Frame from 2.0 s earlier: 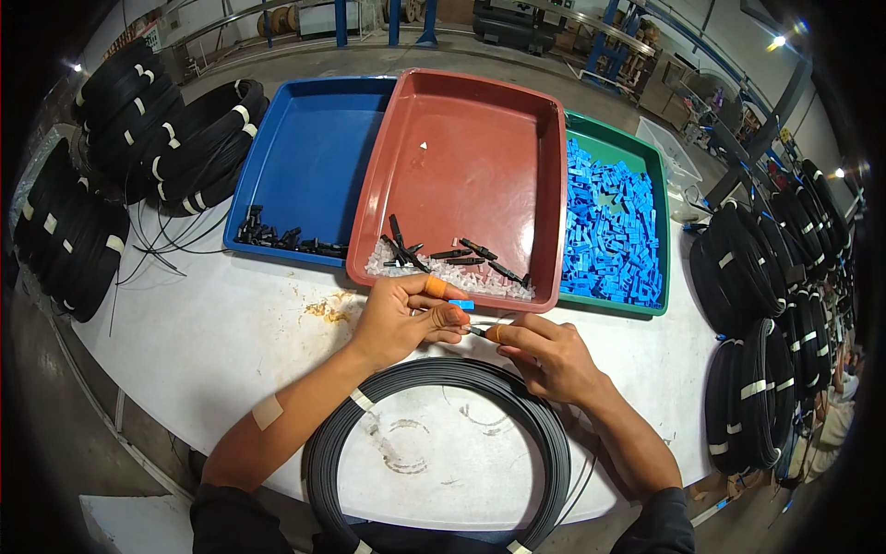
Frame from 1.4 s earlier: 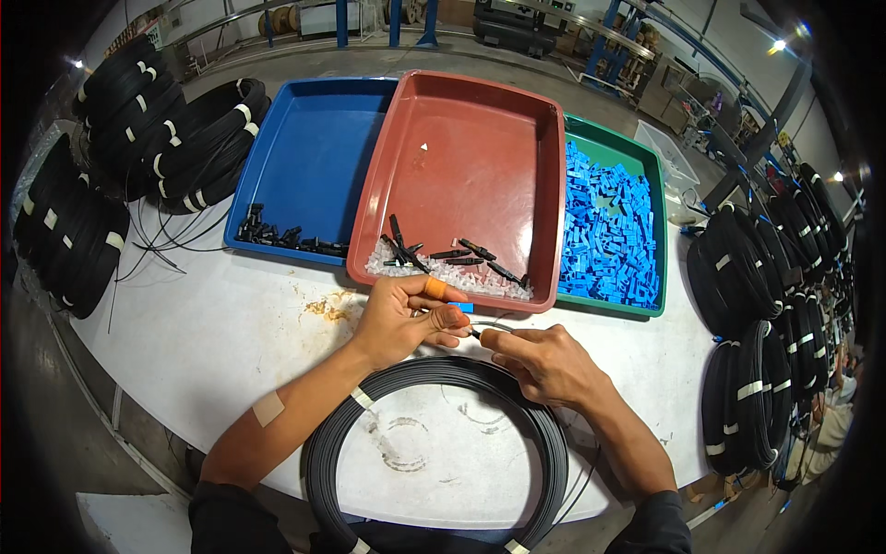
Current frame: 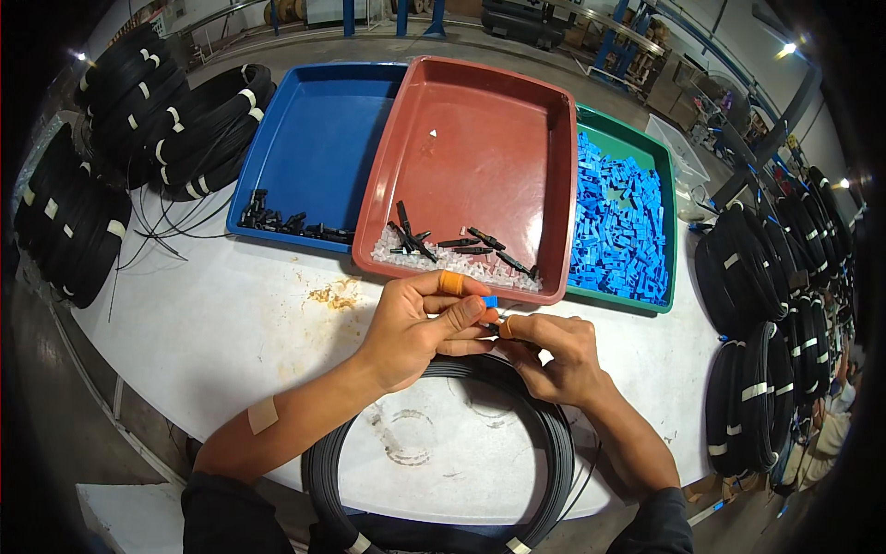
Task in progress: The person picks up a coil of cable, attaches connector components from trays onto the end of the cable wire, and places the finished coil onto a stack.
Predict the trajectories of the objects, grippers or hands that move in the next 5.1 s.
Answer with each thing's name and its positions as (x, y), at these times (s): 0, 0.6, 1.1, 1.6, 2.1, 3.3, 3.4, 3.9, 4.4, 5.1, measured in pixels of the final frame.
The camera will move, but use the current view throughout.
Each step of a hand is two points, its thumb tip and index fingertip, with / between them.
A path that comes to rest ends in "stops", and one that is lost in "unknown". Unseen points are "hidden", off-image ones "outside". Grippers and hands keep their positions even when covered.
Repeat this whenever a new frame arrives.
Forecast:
blue connector housing: (489, 301) (480, 300) (468, 302) (476, 315) (479, 320) (484, 350) (484, 354) hidden hidden hidden
black connector body: (496, 323) (497, 332) (516, 316) (506, 320) (507, 325) (505, 343) (506, 346) (508, 338) stops
left hand: (474, 301)/(484, 293) (468, 299)/(478, 292) (468, 310)/(467, 289) (474, 322)/(474, 302) (486, 330)/(474, 310) (487, 357)/(493, 311) (489, 361)/(492, 309) (490, 353)/(491, 339) (487, 342)/(488, 330) (489, 357)/(488, 347)
right hand: (503, 346)/(498, 328) (499, 339)/(521, 316) (532, 323)/(537, 309) (522, 327)/(529, 316) (504, 342)/(531, 327) (524, 341)/(527, 338) (528, 343)/(531, 344) (534, 341)/(527, 337) (516, 330)/(517, 326) (521, 342)/(521, 339)

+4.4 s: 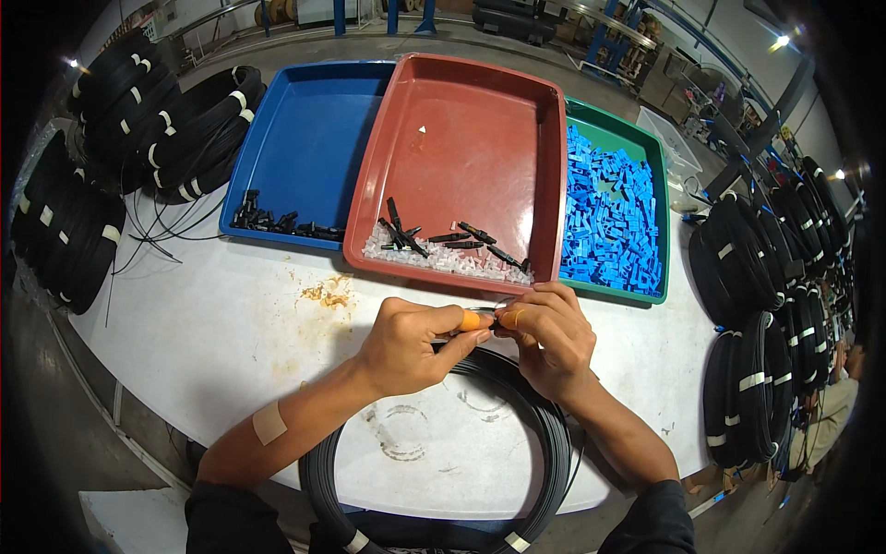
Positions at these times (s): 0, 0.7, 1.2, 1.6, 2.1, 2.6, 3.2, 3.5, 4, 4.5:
left hand: (479, 336)/(479, 324) (481, 350)/(479, 341) (487, 344)/(488, 331) (485, 371)/(493, 364) (476, 357)/(481, 344) (478, 348)/(481, 339) (480, 368)/(488, 368) (475, 353)/(478, 340) (474, 363)/(480, 359) (473, 354)/(478, 344)
right hand: (508, 323)/(508, 319) (513, 336)/(513, 332) (513, 335)/(517, 323) (502, 363)/(511, 350) (517, 340)/(518, 341) (507, 340)/(513, 328) (500, 364)/(513, 356) (510, 344)/(515, 332) (511, 351)/(515, 353) (509, 343)/(514, 333)

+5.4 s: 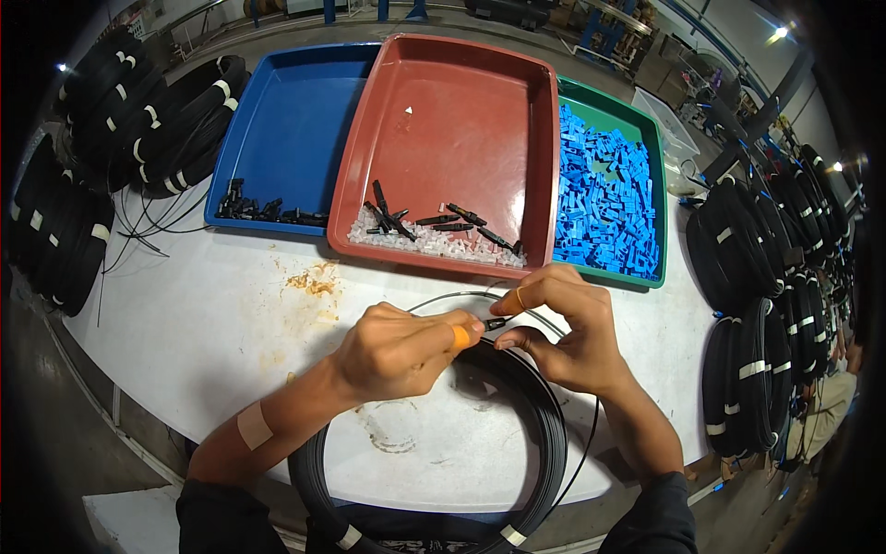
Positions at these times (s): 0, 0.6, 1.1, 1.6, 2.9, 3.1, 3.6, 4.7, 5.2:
coil of black cable: (428, 447) (429, 446) (428, 446) (429, 443) (428, 444) (429, 446) (429, 447) (445, 430) (434, 425)
left hand: (464, 340)/(465, 338) (468, 347)/(472, 334) (460, 335)/(466, 336) (476, 341)/(478, 324) (467, 341)/(465, 347) (462, 336)/(461, 332) (458, 343)/(457, 342) (348, 385)/(355, 332) (342, 374)/(349, 330)
right hand: (499, 335)/(504, 317) (504, 334)/(507, 337) (496, 341)/(503, 312) (502, 323)/(502, 327) (500, 335)/(498, 330) (491, 329)/(494, 319) (482, 332)/(481, 320) outside/(409, 546) (377, 553)/(371, 534)

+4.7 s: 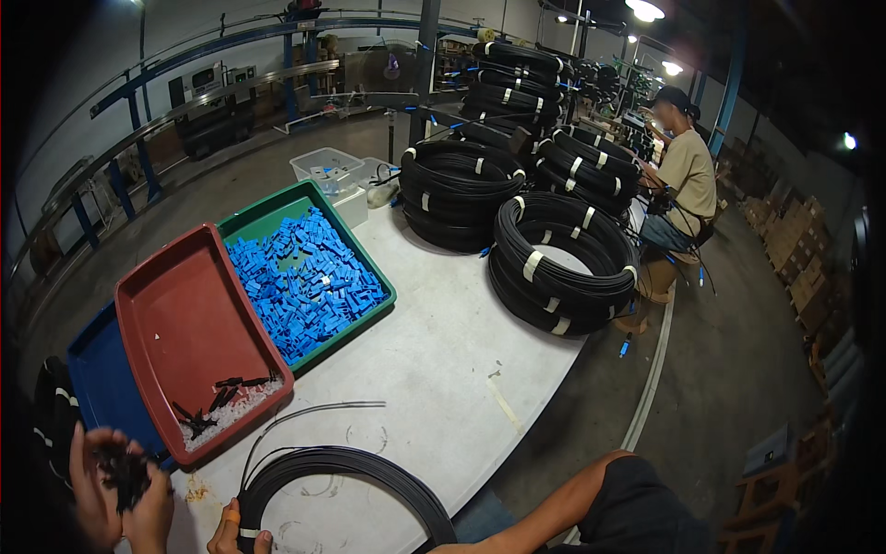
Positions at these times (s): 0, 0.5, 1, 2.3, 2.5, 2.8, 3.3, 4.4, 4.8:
coil of black cable: (346, 519) (343, 522) (335, 519) (384, 520) (379, 531) (361, 535) (346, 540) (335, 545) (347, 533)
blue connector housing: hidden hidden (223, 487) (185, 401) (209, 384) (202, 384) (198, 393) (200, 388) (230, 370)
black connector body: hidden (239, 463) (239, 463) (239, 463) (239, 463) (239, 463) (239, 463) (234, 422) hidden
left hand: (264, 537)/(237, 504) (256, 533)/(236, 505) (197, 512)/(214, 483) (413, 445)/(402, 392) (422, 448)/(420, 394) (370, 474)/(355, 442) (244, 521)/(217, 501) (260, 526)/(217, 498) (230, 482)/(211, 456)
right hand: outside outside outside outside outside outside outside (243, 409)/(227, 404) (266, 451)/(250, 453)

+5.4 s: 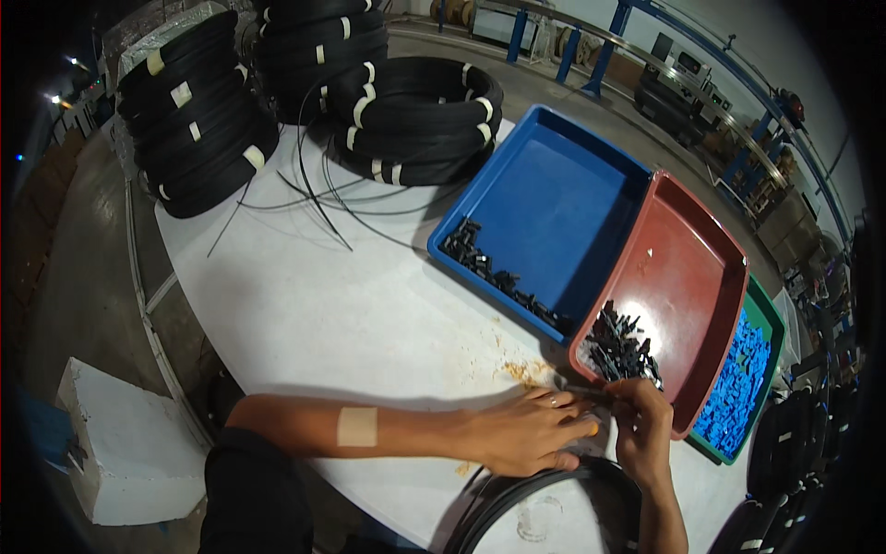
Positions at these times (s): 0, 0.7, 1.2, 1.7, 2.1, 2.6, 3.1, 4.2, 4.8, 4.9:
coil of black cable: (547, 515) (553, 495) (550, 509) (548, 513) (550, 511) (548, 510) (551, 512) (548, 527) (547, 548) (546, 551)
black connector boot: hidden hidden hidden hidden hidden hidden hidden (515, 256) (623, 372) (622, 388)
left hand: (574, 463)/(586, 426) (458, 282)/(464, 274) (511, 273)/(519, 266) (535, 319)/(531, 316) (500, 252)/(513, 244) (527, 290)/(543, 285) (517, 268)/(537, 274) (527, 276)/(541, 275) (624, 382)/(631, 366) (621, 400)/(627, 384)
right hand: (619, 410)/(612, 396) (580, 427)/(576, 411) (575, 433)/(573, 410) (571, 437)/(567, 414) (571, 439)/(567, 415) (570, 441)/(563, 417) (568, 442)/(563, 418) (565, 435)/(561, 411) (630, 420)/(631, 405) (647, 423)/(650, 411)

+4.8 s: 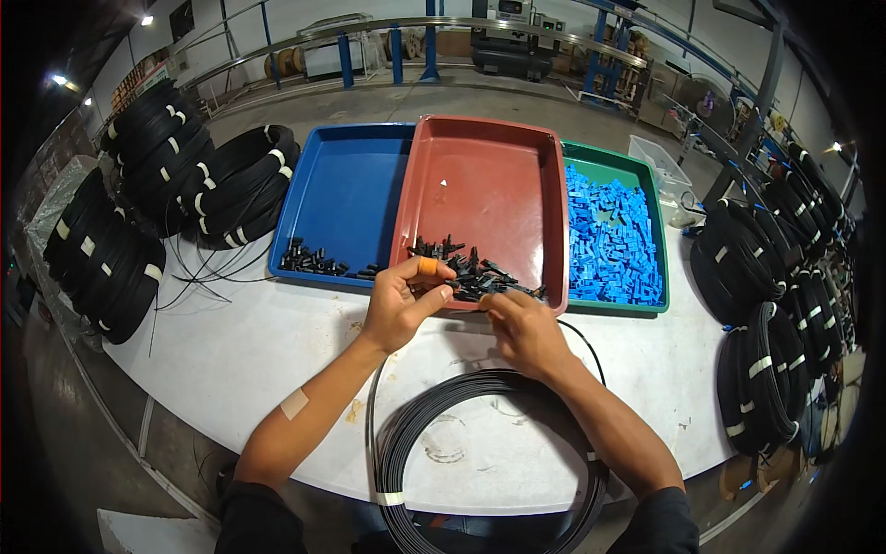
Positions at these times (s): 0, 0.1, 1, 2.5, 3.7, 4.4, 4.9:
black connector boot: (443, 283) (454, 296) (482, 336) (493, 350) hidden hidden hidden
black connector body: hidden hidden hidden hidden hidden (509, 268) (499, 332)
left hand: (448, 290)/(450, 275) (458, 306)/(460, 292) (475, 346)/(479, 329) (490, 354)/(488, 340) (473, 294)/(485, 285) (506, 280)/(509, 268) (496, 340)/(488, 328)
right hand: (497, 321)/(485, 308) (518, 316)/(509, 304) (517, 337)/(524, 334) (509, 357)/(501, 346) (505, 366)/(497, 353) (507, 362)/(501, 351) (513, 353)/(506, 340)

